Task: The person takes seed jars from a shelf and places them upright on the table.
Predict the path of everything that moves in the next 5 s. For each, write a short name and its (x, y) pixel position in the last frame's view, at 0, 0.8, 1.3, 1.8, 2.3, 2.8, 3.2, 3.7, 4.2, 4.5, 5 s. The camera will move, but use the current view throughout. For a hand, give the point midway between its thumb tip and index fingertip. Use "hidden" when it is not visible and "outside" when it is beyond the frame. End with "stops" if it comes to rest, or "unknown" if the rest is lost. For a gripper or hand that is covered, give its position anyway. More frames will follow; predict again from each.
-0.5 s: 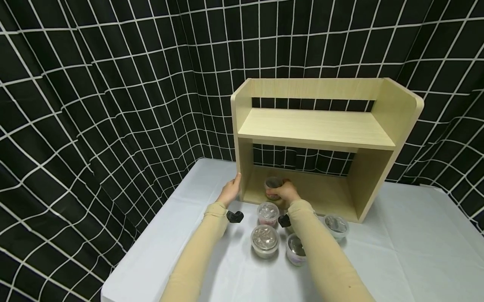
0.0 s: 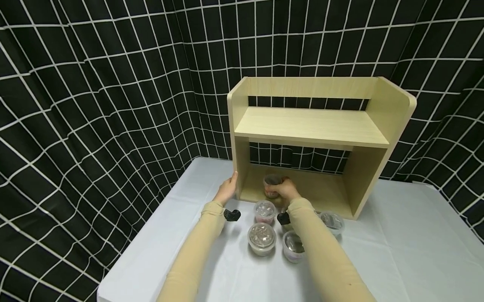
clear seed jar with red label: (272, 185) (288, 174) (299, 175) (307, 189) (315, 201) (323, 218) (329, 229) (330, 241) (330, 246) stops
right hand: (277, 184) (295, 173) (310, 173) (317, 188) (325, 202) (332, 219) (339, 231) (340, 239) (339, 245) stops

